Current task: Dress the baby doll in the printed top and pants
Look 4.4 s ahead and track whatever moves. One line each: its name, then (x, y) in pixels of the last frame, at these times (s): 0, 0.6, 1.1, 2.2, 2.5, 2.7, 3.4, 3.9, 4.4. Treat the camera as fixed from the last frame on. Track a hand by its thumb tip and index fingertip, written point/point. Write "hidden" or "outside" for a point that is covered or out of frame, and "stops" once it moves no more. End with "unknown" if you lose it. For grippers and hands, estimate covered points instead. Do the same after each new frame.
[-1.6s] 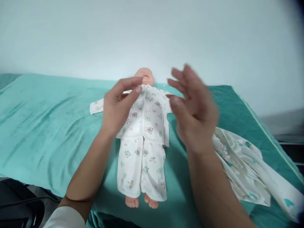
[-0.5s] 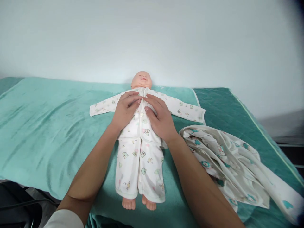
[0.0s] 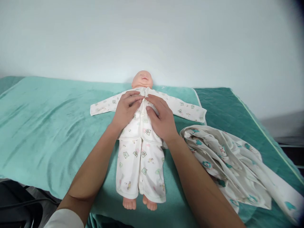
left hand: (140, 101)/(146, 99) (141, 101)/(146, 99) (141, 101)/(146, 99) (141, 107)/(144, 106) (140, 113)/(143, 113) (142, 116)/(144, 114) (144, 118)/(145, 114) stops
right hand: (149, 107)/(144, 99) (149, 108)/(144, 101) (149, 107)/(144, 106) (150, 106)/(148, 110) (149, 114)/(145, 117) (152, 121)/(145, 118) (147, 120)/(141, 116) (145, 122)/(145, 117) (149, 120)/(143, 117)

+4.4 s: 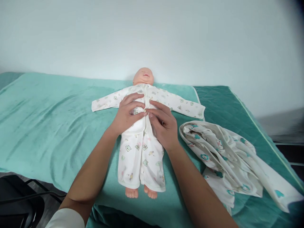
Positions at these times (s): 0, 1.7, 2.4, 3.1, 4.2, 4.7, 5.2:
white printed baby top: (145, 108) (163, 110) (163, 104) (164, 99) (170, 109) stops
left hand: (147, 113)/(146, 110) (144, 111)/(140, 112) (102, 96)/(99, 97) (120, 99)/(121, 93) (123, 100)/(125, 94) stops

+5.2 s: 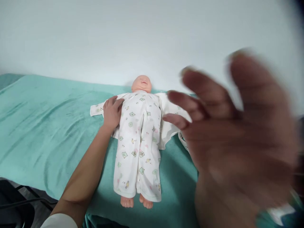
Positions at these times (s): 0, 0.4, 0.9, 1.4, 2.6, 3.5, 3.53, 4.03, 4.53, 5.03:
baby doll: (140, 118) (137, 121) (141, 120) (148, 118) (141, 119) (140, 118) (140, 118) (138, 118) (135, 119) (129, 120)
white printed baby top: (166, 114) (163, 111) (158, 108) (116, 122) (162, 116) (169, 123) (170, 123) (171, 123) (168, 121) (166, 122)
left hand: (121, 106)/(123, 100) (118, 105)/(121, 97) (112, 103)/(116, 101) (105, 107)/(111, 103) (109, 110)/(111, 99) (163, 107)/(165, 107) (163, 108)/(165, 107) (160, 110)/(162, 107) (155, 108)/(161, 104) (146, 101)/(151, 98)

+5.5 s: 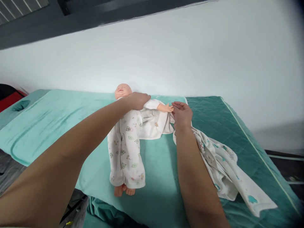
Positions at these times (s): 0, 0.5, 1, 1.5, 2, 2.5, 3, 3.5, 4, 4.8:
white printed baby pants: (126, 146) (126, 146) (126, 146) (121, 141) (119, 145) (121, 147) (121, 148) (123, 150) (124, 153) (124, 137)
left hand: (141, 107)/(146, 104) (148, 111)/(152, 106) (121, 106)/(122, 103) (121, 109)/(121, 108) (125, 113)/(124, 113) (125, 114)/(123, 116) (121, 113)/(120, 114) (120, 115)/(120, 116) (117, 131)/(113, 132) (118, 120)/(115, 120)
right hand: (170, 107)/(174, 103) (165, 104)/(163, 100) (143, 112)/(142, 106) (139, 114)/(137, 107) (131, 120)/(133, 108) (128, 123)/(137, 118) (140, 129)/(144, 130) (137, 131)/(144, 135) (138, 127)/(150, 132) unknown

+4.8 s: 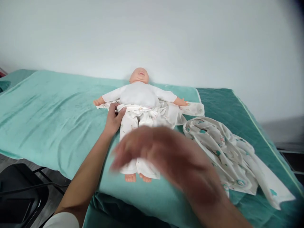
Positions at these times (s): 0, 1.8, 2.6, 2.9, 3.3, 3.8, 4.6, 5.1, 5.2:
white printed baby pants: (139, 127) (138, 139) (139, 142) (139, 142) (141, 142) (139, 136) (138, 139) (137, 145) (138, 144)
left hand: (125, 108)/(122, 108) (125, 107)/(122, 107) (131, 118)/(125, 113) (131, 118)/(125, 113) (130, 116)/(123, 116) (130, 106)/(123, 109) (130, 126)/(125, 122) (129, 146)/(123, 144) (129, 151)/(123, 145)

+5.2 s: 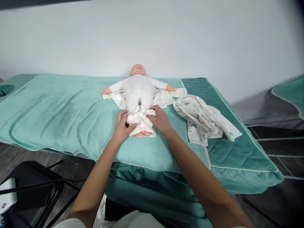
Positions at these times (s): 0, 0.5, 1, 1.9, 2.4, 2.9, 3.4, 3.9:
white printed baby pants: (142, 122) (138, 121) (140, 125) (151, 158) (152, 148) (160, 158) (162, 152) (148, 135)
left hand: (136, 124)/(131, 121) (133, 120)/(130, 118) (138, 138)/(131, 131) (118, 170)/(129, 142) unknown
right hand: (147, 114)/(150, 112) (141, 139)/(146, 123) (142, 134)/(148, 126) (151, 174)/(172, 155) unknown

